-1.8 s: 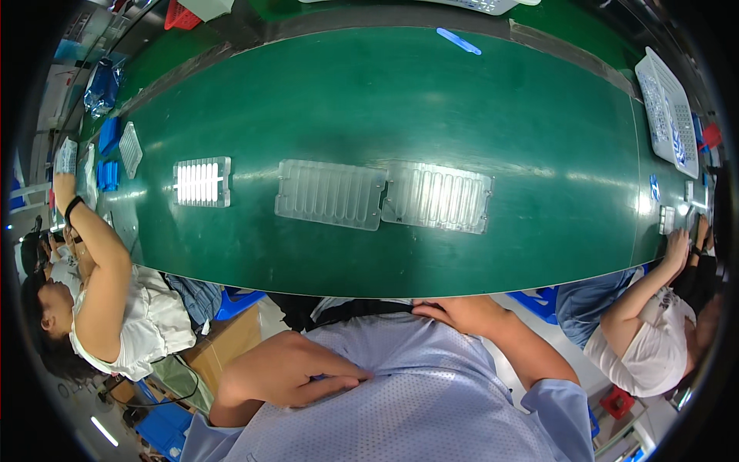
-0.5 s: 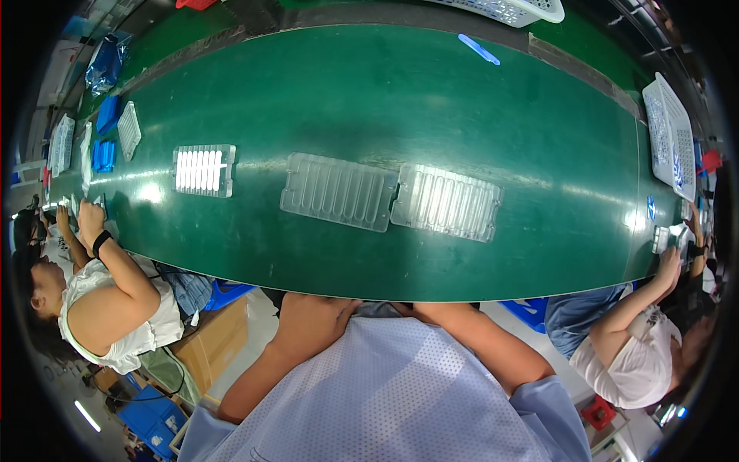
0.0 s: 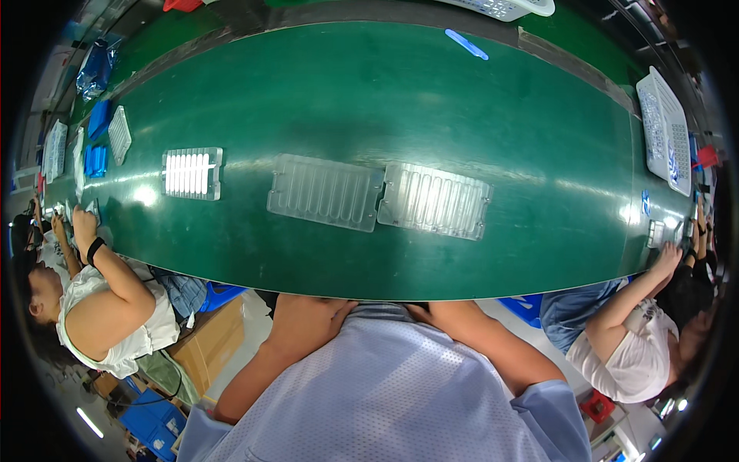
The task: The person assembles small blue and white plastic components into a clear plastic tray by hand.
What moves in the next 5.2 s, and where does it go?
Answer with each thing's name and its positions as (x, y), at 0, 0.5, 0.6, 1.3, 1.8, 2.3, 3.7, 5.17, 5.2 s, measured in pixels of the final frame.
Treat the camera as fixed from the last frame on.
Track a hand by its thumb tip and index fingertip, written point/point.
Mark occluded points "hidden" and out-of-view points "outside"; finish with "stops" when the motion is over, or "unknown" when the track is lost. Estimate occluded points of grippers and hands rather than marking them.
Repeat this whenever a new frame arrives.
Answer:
bunch of blue and white plastic pieces: hidden hidden hidden hidden (341, 264) (350, 255) (335, 260) (356, 241) (357, 241)
blue and white plastic piece: hidden hidden hidden hidden hidden (387, 262) (388, 190) (395, 194) (395, 193)
left hand: (355, 308)/(356, 291) (360, 316)/(360, 299) (360, 317)/(360, 299) (346, 316)/(347, 300) (357, 277)/(384, 236) (384, 267)/(399, 242) (351, 265)/(372, 240) (374, 231)/(380, 196) (374, 231)/(381, 198)
right hand: (412, 301)/(410, 282) (453, 330)/(456, 316) (461, 331)/(463, 319) (456, 336)/(459, 320) (434, 264)/(447, 260) (411, 247)/(414, 237) (407, 188)/(411, 150) (419, 197)/(422, 171) (416, 193)/(419, 160)

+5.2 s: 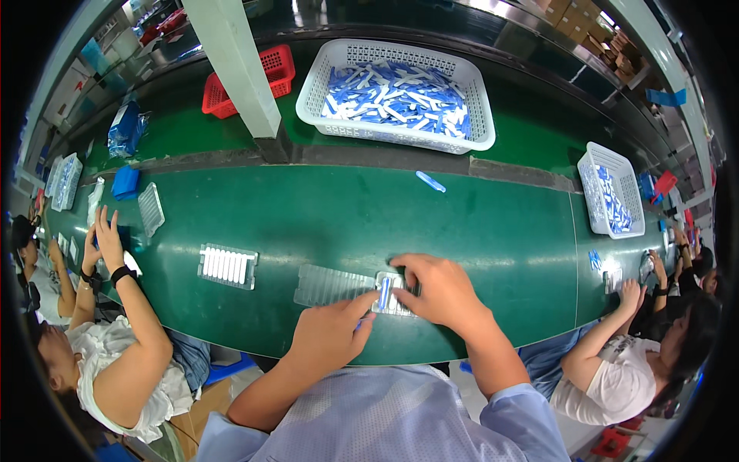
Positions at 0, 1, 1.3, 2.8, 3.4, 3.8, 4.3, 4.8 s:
bunch of blue and white plastic pieces: (359, 325) (335, 342) (336, 338) (336, 339) (337, 340) (338, 333) (340, 341) (345, 344)
blue and white plastic piece: hidden hidden hidden hidden (359, 328) (401, 297) (397, 286) (396, 285)
left hand: (371, 318)/(375, 295) (342, 347)/(361, 325) (352, 345)/(364, 327) (352, 346)/(360, 332) (354, 342)/(364, 331) (354, 348)/(364, 321) (349, 347)/(367, 324) (356, 348)/(373, 329)
right hand: (398, 291)/(399, 269) (392, 292)/(392, 276) (390, 290)/(388, 263) (391, 291)/(367, 249) (360, 333)/(371, 319) (402, 303)/(409, 303) (405, 318)/(408, 293) (381, 353)/(378, 346)

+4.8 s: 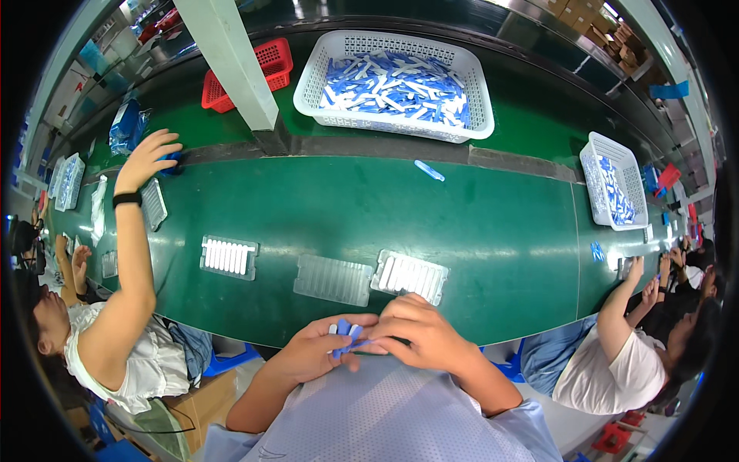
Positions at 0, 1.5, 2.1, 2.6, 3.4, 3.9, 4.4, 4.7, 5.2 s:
bunch of blue and white plastic pieces: (344, 333) (346, 333) (341, 333) (380, 319) (359, 291) (376, 301) (391, 318) (388, 319) (389, 313)
blue and white plastic piece: (359, 344) (401, 278) stops
blue and white plastic piece: hidden (370, 336) (372, 339) (409, 285) (407, 279) stops
blue and white plastic piece: hidden hidden hidden hidden hidden hidden (410, 314) (439, 288) (418, 278)
left hand: (354, 336)/(372, 318) (361, 337)/(368, 328) (359, 337)/(369, 328) (388, 318)/(399, 297) (366, 290)/(379, 266) (390, 312)/(402, 292) (408, 328)/(423, 315) (405, 328)/(422, 312) (398, 323)/(417, 299)
right hand: (379, 341)/(376, 335) (409, 306)/(415, 292) (385, 341)/(385, 340) (415, 303)/(423, 297) (408, 302)/(428, 273) (416, 314)/(423, 290) (420, 315)/(421, 301) (442, 299)/(448, 294) (437, 301)/(437, 287)

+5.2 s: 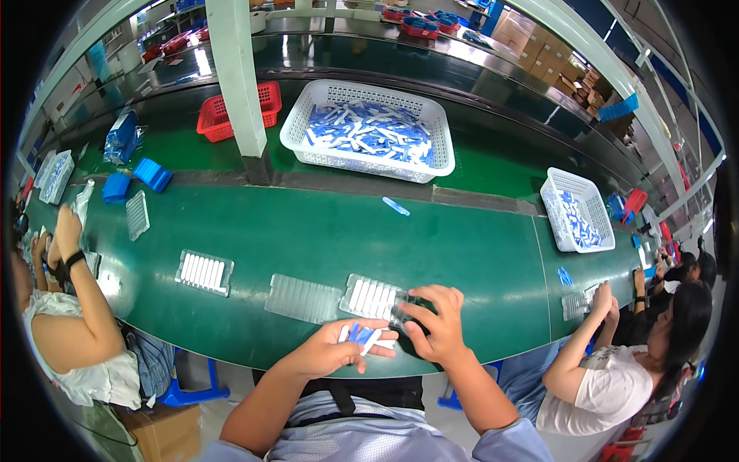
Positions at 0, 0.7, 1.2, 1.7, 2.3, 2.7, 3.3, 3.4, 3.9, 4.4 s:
clear plastic slotted tray: (376, 300) (376, 300) (376, 300) (376, 300) (376, 300) (376, 300) (376, 300) (378, 301) (352, 247) (247, 249)
bunch of blue and white plastic pieces: (359, 336) (359, 336) (364, 339) (361, 339) (357, 342) (359, 340) (355, 338) (352, 340) (277, 367) (269, 376)
blue and white plastic piece: (356, 295) (356, 295) (356, 295) (356, 295) (356, 295) (356, 295) (356, 295) (357, 295) (331, 244) (227, 248)
blue and white plastic piece: (363, 297) (363, 297) (363, 297) (363, 297) (363, 297) (363, 297) (363, 297) (364, 297) (339, 245) (234, 249)
blue and white plastic piece: (371, 298) (371, 298) (371, 298) (371, 298) (371, 298) (371, 298) (371, 298) (371, 300) (346, 246) (240, 250)
blue and white plastic piece: (378, 300) (378, 300) (378, 300) (378, 300) (378, 300) (378, 300) (378, 300) (378, 301) (353, 247) (247, 249)
blue and white plastic piece: (387, 303) (384, 303) (384, 303) (384, 303) (384, 303) (384, 303) (384, 303) (385, 304) (361, 249) (255, 250)
blue and white plastic piece: hidden (395, 329) (401, 319) (392, 308) (391, 306) (391, 306) (391, 306) (392, 306) (369, 251) (261, 249)
blue and white plastic piece: hidden hidden hidden hidden (424, 298) (411, 311) (401, 310) (399, 308) (375, 251) (266, 249)
left hand: (368, 345)/(386, 324) (372, 343)/(380, 312) (373, 345)/(389, 330) (372, 342)/(388, 329) (373, 347)/(387, 337) (374, 346)/(388, 334) (368, 347)/(380, 338) (364, 351)/(374, 344) (287, 369)/(297, 364) (273, 371)/(286, 365)
right hand: (406, 324)/(406, 310) (406, 331)/(408, 326) (420, 327)/(419, 316) (399, 331)/(399, 318) (441, 299)/(438, 305) (424, 300)/(423, 301) (401, 320)/(411, 280) (397, 326)/(408, 283) (369, 274)/(381, 234) (271, 269)/(276, 227)

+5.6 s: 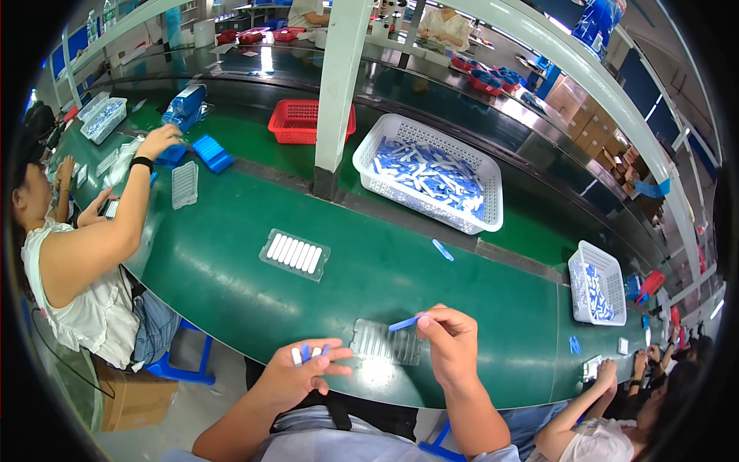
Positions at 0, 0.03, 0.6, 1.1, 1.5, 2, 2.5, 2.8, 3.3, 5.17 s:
bunch of blue and white plastic pieces: (308, 353) (306, 353) (315, 326) (314, 326) (315, 332) (318, 332) (329, 340) (329, 345) (319, 338) (307, 335)
blue and white plastic piece: (403, 325) (405, 324) (371, 340) (362, 338) stops
blue and white plastic piece: hidden hidden (330, 319) (330, 318) (370, 314) (368, 342) stops
blue and white plastic piece: hidden hidden hidden hidden hidden hidden (327, 340) (335, 345) (396, 337) hidden
blue and white plastic piece: hidden hidden hidden hidden hidden hidden hidden hidden (326, 338) (343, 326)
left hand: (330, 360)/(340, 345) (326, 359)/(335, 342) (330, 329)/(341, 317) (331, 329)/(341, 318) (335, 337)/(346, 324) (331, 342)/(344, 313) (340, 351)/(351, 313) (342, 351)/(352, 315) (331, 348)/(345, 320) (321, 335)/(343, 325)
right hand: (419, 323)/(419, 319) (422, 322)/(421, 319) (380, 335)/(379, 332) (367, 330)/(362, 307) (381, 324)/(382, 320) (378, 356)/(374, 343) (347, 323)/(349, 317) (344, 334)/(345, 331) (409, 323)/(412, 324) (372, 340)/(366, 332)

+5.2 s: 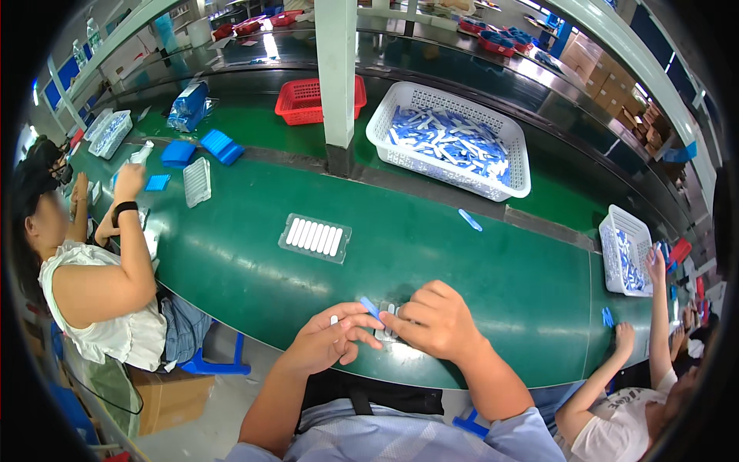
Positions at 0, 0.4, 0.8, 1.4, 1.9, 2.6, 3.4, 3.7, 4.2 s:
blue and white plastic piece: (371, 308) (413, 305) (407, 320) (413, 323) stops
blue and white plastic piece: hidden hidden hidden (421, 284) (419, 323) stops
left hand: (349, 320)/(372, 307) (338, 318)/(361, 303) (373, 354)/(364, 293) (397, 348)/(389, 296) (397, 346)/(394, 303) (397, 305)/(406, 258) (428, 120)/(415, 109) (407, 141)/(409, 128) (402, 166)/(407, 130)
right hand: (401, 322)/(395, 315) (416, 312)/(420, 302) (390, 334)/(401, 320) (440, 276)/(434, 285) (418, 354)/(422, 335) (521, 193)/(542, 175) (510, 202)/(504, 195) stops

